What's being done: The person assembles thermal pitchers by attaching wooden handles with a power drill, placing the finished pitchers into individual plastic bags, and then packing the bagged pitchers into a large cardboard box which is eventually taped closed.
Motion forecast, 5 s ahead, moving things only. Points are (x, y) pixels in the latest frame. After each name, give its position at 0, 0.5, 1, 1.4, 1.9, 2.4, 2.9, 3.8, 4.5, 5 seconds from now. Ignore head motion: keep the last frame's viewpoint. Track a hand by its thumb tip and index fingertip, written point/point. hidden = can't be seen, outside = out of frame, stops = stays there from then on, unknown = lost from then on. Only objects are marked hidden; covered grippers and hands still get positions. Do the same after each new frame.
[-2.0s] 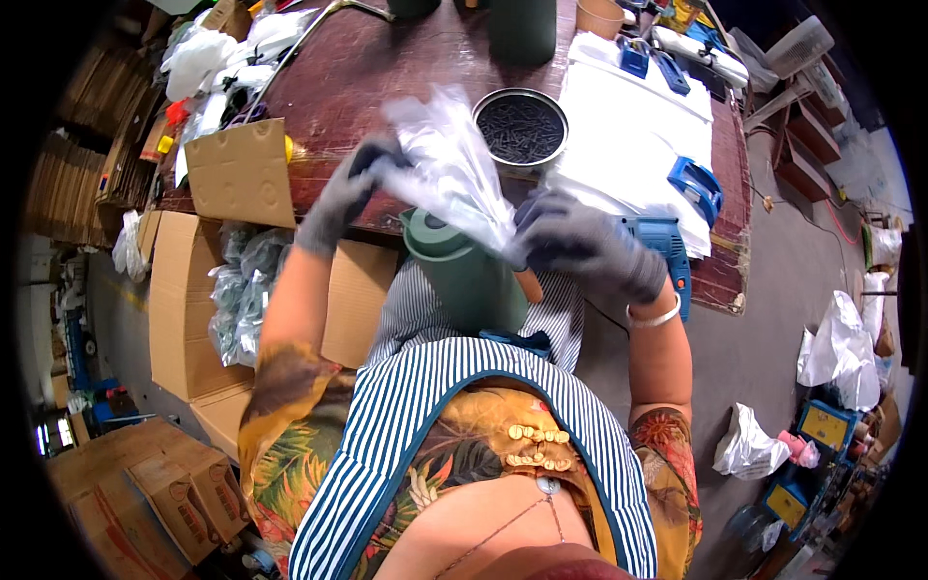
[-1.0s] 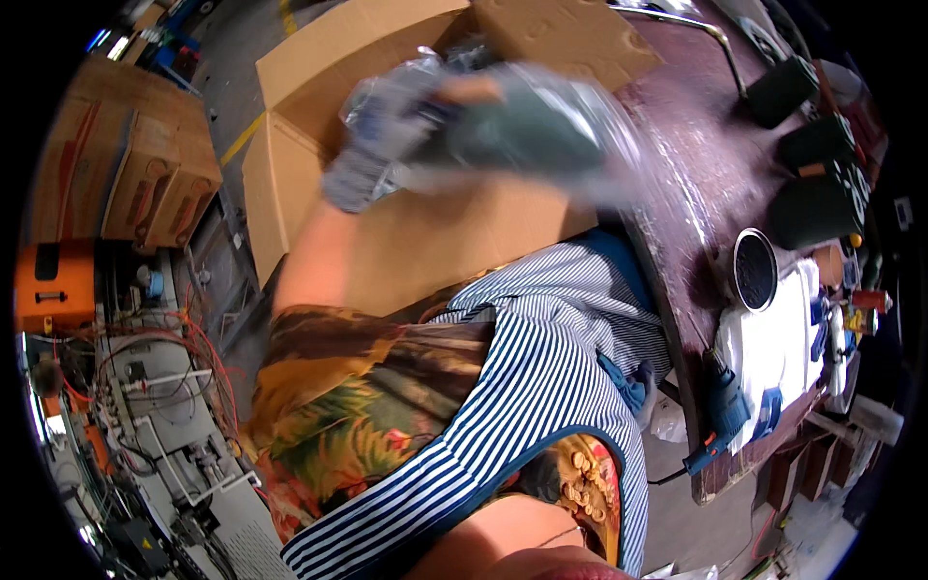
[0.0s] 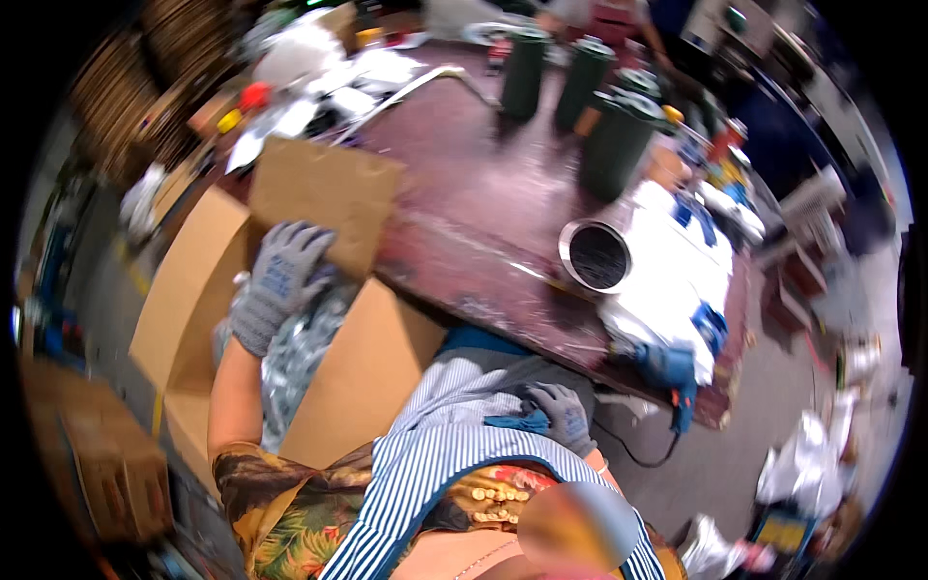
green pitcher with wooden handle: (616, 145) (646, 177) (509, 159) (462, 227) (470, 329) (526, 375) (537, 388) stops
blue power drill: (664, 365) (664, 365) (664, 365) (663, 377) (661, 379) (644, 380) (645, 386) (644, 379) (654, 378) (637, 378)
left hand: (334, 278)/(333, 239) (698, 165)/(691, 129) (532, 123)/(540, 84) (486, 177)/(480, 126) (384, 265)/(389, 249) (479, 309)/(486, 289) (581, 277)/(582, 254) (605, 279)/(603, 262) (626, 265)/(623, 247) (550, 275)/(549, 270)
right hand: (535, 416)/(535, 391) (604, 462)/(621, 444) (656, 428)/(673, 414) (670, 417)/(704, 399) (656, 425)/(692, 410) (635, 430)/(675, 417) (634, 435)/(674, 420) (633, 428)/(668, 411) (642, 429)/(669, 412) (632, 432)/(658, 412)

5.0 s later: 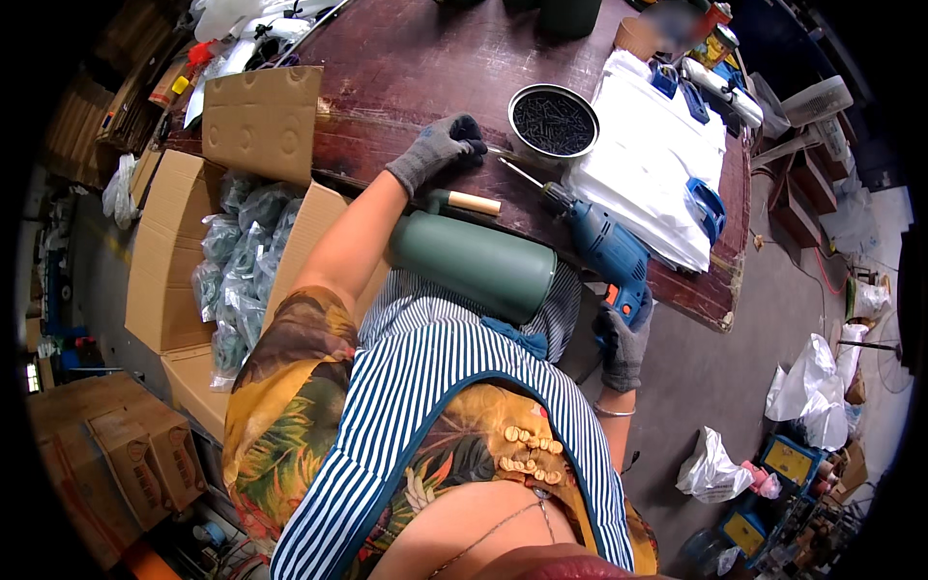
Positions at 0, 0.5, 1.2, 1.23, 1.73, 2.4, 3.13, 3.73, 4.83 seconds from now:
green pitcher with wooden handle: (470, 262) (470, 262) (470, 262) (470, 262) (470, 262) (466, 262) (470, 240) (474, 243) (494, 210)
blue power drill: (608, 246) (605, 243) (605, 243) (605, 242) (605, 245) (629, 273) (609, 246) (608, 247) (651, 245)
black screw: (480, 148) (491, 158) (493, 159) (493, 159) (498, 159) (500, 223) hidden hidden hidden
left hand: (481, 146)/(479, 140) (485, 162)/(488, 150) (481, 154)/(492, 146) (482, 154)/(493, 147) (487, 162)/(498, 151) (457, 217)/(467, 195) (446, 167)/(466, 162) (461, 193)/(474, 177) (536, 296)/(565, 294)
right hand: (607, 308)/(637, 285) (605, 306)/(636, 284) (604, 309)/(634, 284) (604, 309)/(635, 284) (639, 291)/(620, 286) (674, 310)/(651, 313) (661, 275)/(628, 289) (648, 287)/(626, 293) (670, 182)/(692, 173)

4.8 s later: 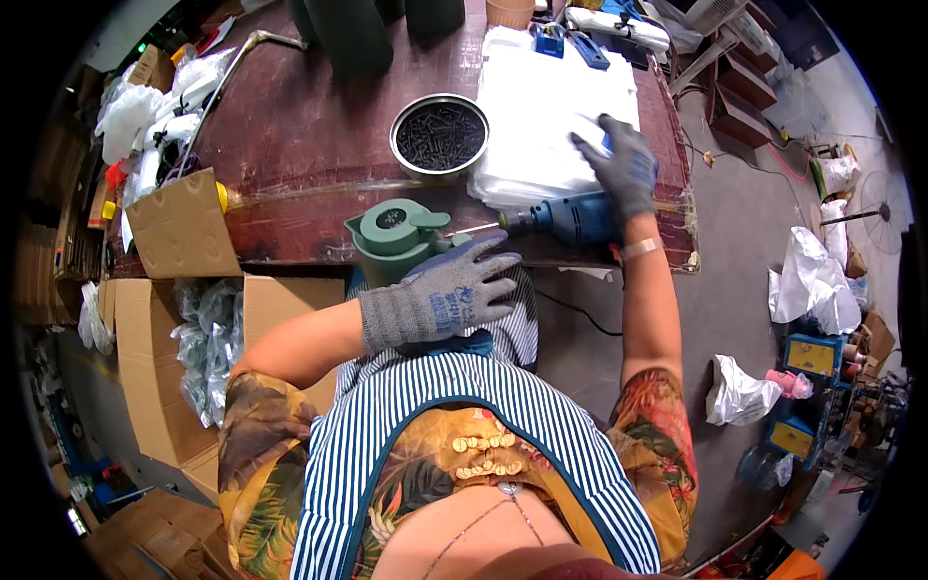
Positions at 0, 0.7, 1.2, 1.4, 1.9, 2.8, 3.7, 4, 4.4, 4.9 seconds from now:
green pitcher with wooden handle: (399, 254) (401, 279) (401, 279) (401, 279) (401, 279) (393, 295) (207, 451) (207, 431) (195, 457) hidden
clear plastic bag: (554, 123) (554, 123) (547, 135) (544, 141) (400, 165) (411, 289) (204, 455) (205, 432) (195, 457) hidden
large cardboard box: (203, 341) (203, 341) (203, 341) (203, 341) (203, 341) (203, 341) (203, 341) (203, 341) (207, 426) (245, 400)
left hand: (475, 317)/(504, 304) (571, 92)/(563, 135) (554, 104)/(555, 112) (582, 96)/(566, 105) (351, 137)/(364, 130) (415, 221)/(440, 164) (214, 420)/(214, 418) (231, 423)/(209, 409) (287, 551)/(276, 538) (295, 521)/(299, 510)
right hand: (583, 143)/(605, 124) (588, 154)/(606, 141) (565, 137)/(576, 126) (589, 114)/(589, 104) (505, 212)/(491, 205) (502, 360)/(498, 342) (428, 288)/(423, 269) (382, 275)/(379, 251) (228, 302)/(213, 283) (317, 287)/(303, 256)

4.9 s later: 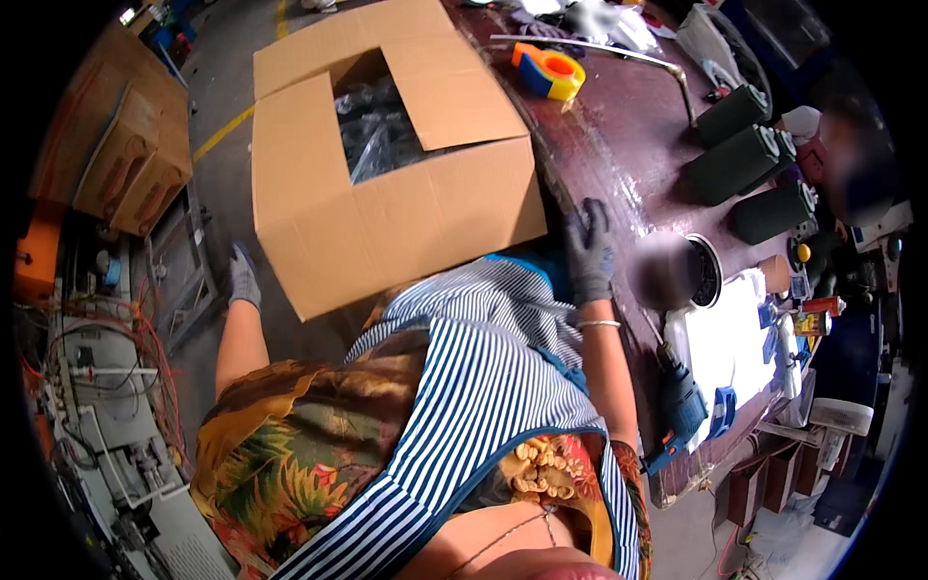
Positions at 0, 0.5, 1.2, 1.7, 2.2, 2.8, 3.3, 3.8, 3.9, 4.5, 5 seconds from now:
large cardboard box: (392, 159) (385, 122) (416, 85) (398, 92) (388, 102) (385, 110) (383, 115) (388, 122) (388, 122) (388, 122) (400, 148)
left hand: (253, 242)/(265, 244) (318, 174)/(302, 156) (309, 181)/(299, 169) (311, 195)/(300, 183) (324, 194)/(315, 185) (333, 210)/(319, 198) (344, 192)/(325, 174) (259, 287)/(255, 296) (251, 273)/(258, 279) (266, 100)/(279, 106) (285, 158)/(279, 167)
right hand: (567, 219)/(587, 199) (589, 235)/(600, 222) (554, 265)/(565, 243) (549, 274)/(564, 252) (589, 282)/(605, 279) (588, 299)/(601, 290) (534, 271)/(543, 255) (526, 333)/(530, 334) (538, 343)/(540, 351) (490, 373)/(487, 382) (537, 173)/(556, 184)

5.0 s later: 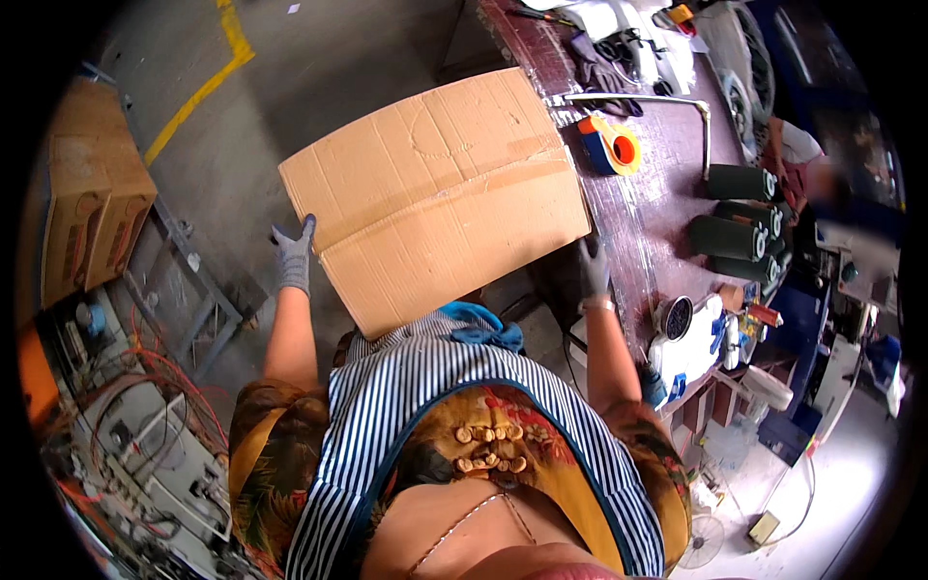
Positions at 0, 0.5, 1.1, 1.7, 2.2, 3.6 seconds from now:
large cardboard box: (439, 199) (420, 220) (411, 229) (405, 229) (399, 233) (430, 240)
orange and blue tape dispenser: (609, 146) (609, 146) (601, 136) (429, 241) (446, 244) (492, 249)
left hand: (298, 215)/(286, 217) (273, 220)/(268, 227) (274, 215)/(262, 212) (297, 205)/(278, 202) (408, 219)/(421, 220) (300, 210)/(273, 214)
right hand: (576, 239)/(584, 236) (530, 274)/(545, 276) (588, 155)/(613, 145) (456, 249)/(451, 240) (473, 253)/(465, 242) (519, 266)/(515, 236)

